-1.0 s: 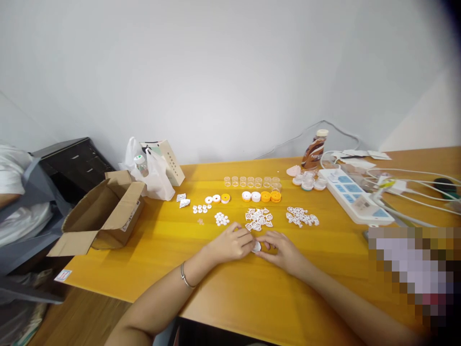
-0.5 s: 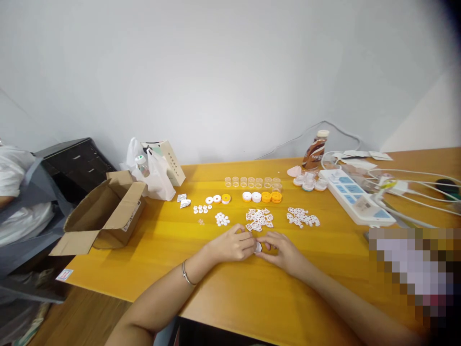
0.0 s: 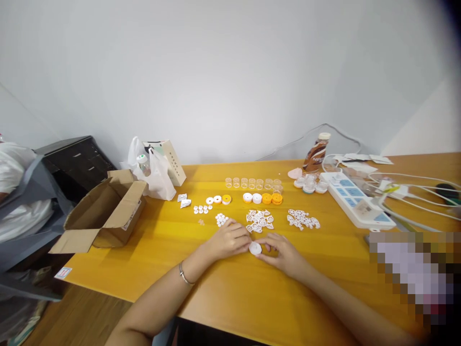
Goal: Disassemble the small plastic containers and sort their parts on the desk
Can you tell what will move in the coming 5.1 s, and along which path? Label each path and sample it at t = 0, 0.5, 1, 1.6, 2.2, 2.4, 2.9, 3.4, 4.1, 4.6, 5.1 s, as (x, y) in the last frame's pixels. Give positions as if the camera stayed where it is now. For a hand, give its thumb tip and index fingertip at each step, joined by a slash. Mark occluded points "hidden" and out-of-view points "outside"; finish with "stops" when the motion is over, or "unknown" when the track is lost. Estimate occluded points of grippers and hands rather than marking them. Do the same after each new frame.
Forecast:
white round container base: (255, 248) (255, 248) (255, 248) (255, 249) (229, 215) (204, 195) (209, 199) stops
small white gear disc: hidden hidden hidden hidden (255, 250) (255, 250) (255, 250) (255, 250) (227, 223) (211, 208) (210, 208)
clear plastic container cap: hidden hidden hidden hidden hidden hidden hidden hidden hidden (306, 192) (263, 248)
white round container lid: hidden hidden hidden hidden hidden hidden hidden hidden hidden (300, 196) (258, 253)
teal round container base: hidden hidden hidden hidden hidden hidden hidden hidden hidden (298, 200) (257, 258)
left hand: (250, 244)/(248, 242) (194, 226)/(195, 227) (197, 224)/(199, 225) (255, 256)/(255, 243) (228, 221)/(228, 212) (204, 198)/(203, 194) (208, 203)/(208, 200) (221, 205)/(222, 199) (260, 259)/(262, 255) (211, 210)/(215, 207) (209, 209)/(214, 204)
right hand: (257, 253)/(255, 247) (257, 253)/(256, 248) (257, 253)/(257, 248) (256, 256)/(257, 248) (257, 262)/(257, 244) (257, 260)/(256, 245) (257, 261)/(256, 246) (294, 210)/(289, 209) (309, 187)/(306, 184) (304, 195)/(310, 186) (265, 255)/(260, 243)

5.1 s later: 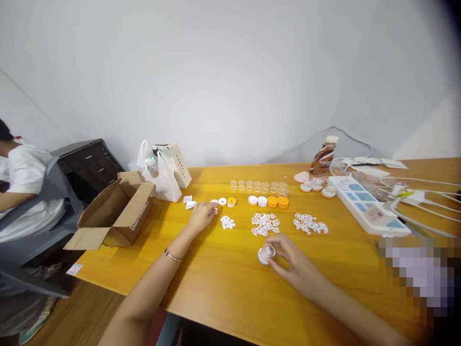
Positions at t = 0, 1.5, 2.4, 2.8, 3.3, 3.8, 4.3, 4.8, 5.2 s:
clear plastic container cap: (269, 251) (258, 246) (261, 253) stops
left hand: (214, 211)/(219, 206) (260, 259)/(254, 248) (264, 266)/(260, 252) (266, 270)/(259, 254) (267, 269)/(258, 252) (266, 269)/(259, 253) stops
right hand: (271, 258)/(266, 246) (256, 252)/(264, 249) (261, 259)/(256, 249) (259, 259)/(257, 242) (256, 264)/(259, 240) (257, 260)/(261, 246) (256, 261)/(263, 251) (262, 259)/(260, 251) (262, 258)/(256, 249)

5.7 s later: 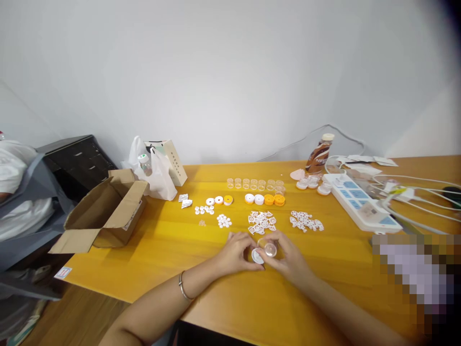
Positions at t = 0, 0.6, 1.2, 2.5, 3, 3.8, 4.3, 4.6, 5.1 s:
clear plastic container cap: (270, 249) (267, 243) (271, 185) (271, 189) stops
white round container lid: (258, 256) (260, 258) (260, 258) (260, 258) (260, 259) (257, 268) stops
small white plastic hub: hidden hidden (259, 254) (257, 255) (259, 258) (248, 237) (255, 242) stops
left hand: (264, 270)/(257, 251) (275, 256)/(275, 234) (272, 188)/(273, 183) (261, 265)/(265, 255) (259, 258)/(266, 258) (257, 243)/(250, 237) (263, 251)/(258, 242) (264, 257)/(261, 245) (259, 248)/(261, 240)
right hand: (261, 250)/(264, 243) (267, 249)/(264, 241) (257, 277)/(254, 253) (259, 265)/(258, 261) (258, 265)/(259, 264) (257, 289)/(260, 263) (261, 251)/(259, 245) (261, 250)/(259, 246) (263, 246)/(256, 241)

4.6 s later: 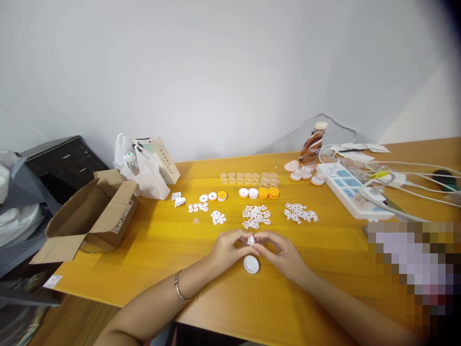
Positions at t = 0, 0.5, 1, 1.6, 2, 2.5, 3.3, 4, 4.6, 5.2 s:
small white plastic hub: (251, 240) (251, 237) (254, 240) (252, 238) (249, 233) (251, 239) (244, 228) (252, 235) stops
small white plastic frame: hidden hidden hidden (257, 237) (253, 235) (256, 238) (264, 222) hidden hidden hidden
left hand: (257, 252)/(254, 240) (252, 243)/(254, 235) (248, 246)/(257, 239) (251, 243)/(253, 235) (251, 239)/(249, 229) (251, 245)/(256, 237) (242, 234)/(246, 224) (252, 236)/(257, 235) (250, 236)/(249, 234) (250, 230)/(245, 230)
right hand: (254, 245)/(252, 241) (256, 241)/(249, 236) (257, 242)/(252, 238) (257, 235)/(253, 237) (257, 235)/(254, 231) (256, 239)/(255, 238) (264, 220)/(266, 223) (256, 240)/(249, 230) (254, 244)/(252, 239) (253, 235)/(254, 239)

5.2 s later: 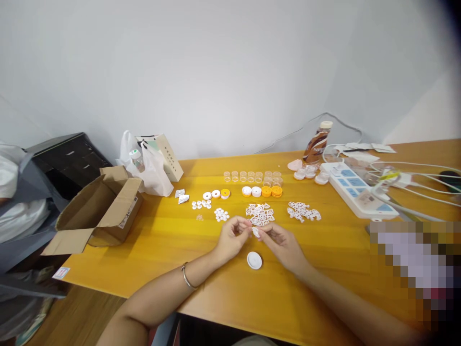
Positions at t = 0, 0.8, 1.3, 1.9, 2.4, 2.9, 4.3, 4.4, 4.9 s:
white round container lid: (254, 259) (254, 259) (254, 259) (254, 259) (254, 259) (254, 259) (256, 251) (255, 251) (255, 246)
small white plastic hub: (256, 232) (254, 231) (254, 234) (248, 225) (250, 227) (254, 234) (284, 210) stops
small white plastic frame: hidden (259, 232) (259, 232) (268, 220) (268, 219) hidden hidden hidden hidden
left hand: (254, 227)/(249, 227) (254, 228)/(252, 226) (255, 241)/(260, 232) (249, 233)/(250, 223) (253, 236)/(253, 224) (255, 238)/(257, 230) (257, 266)/(253, 248) (257, 266)/(253, 248) (258, 258)/(253, 244)
right hand: (258, 232)/(259, 236) (258, 234)/(255, 229) (259, 233)/(260, 234) (269, 219)/(270, 221) (266, 219)/(270, 218) (256, 239)/(255, 236) (254, 263)/(257, 249) (254, 261)/(259, 250) (258, 254)/(260, 249)

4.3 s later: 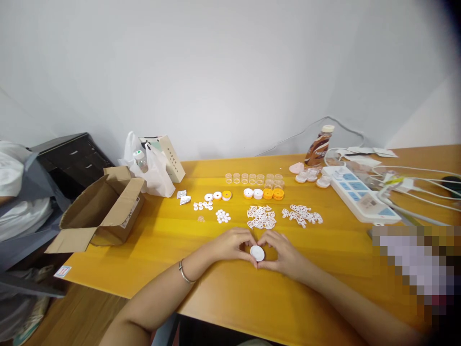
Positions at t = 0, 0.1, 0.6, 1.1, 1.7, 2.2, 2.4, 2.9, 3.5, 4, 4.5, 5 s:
white round container lid: (257, 253) (257, 253) (256, 248) (241, 206) (248, 191) stops
tiny white gear: hidden hidden hidden (255, 252) (256, 252) (256, 252) (255, 250) (257, 250) (238, 231) (226, 218) stops
left hand: (259, 268)/(255, 250) (259, 268)/(255, 250) (260, 260)/(255, 246) (242, 214)/(242, 201) (249, 194)/(248, 184) (255, 223)/(257, 219) (256, 254)/(258, 251) (257, 249)/(257, 250) (254, 250)/(252, 249) (220, 223)/(222, 225) (223, 222)/(223, 225) (260, 255)/(259, 253)
right hand: (255, 265)/(259, 251) (256, 263)/(260, 252) (259, 257)/(261, 251) stops

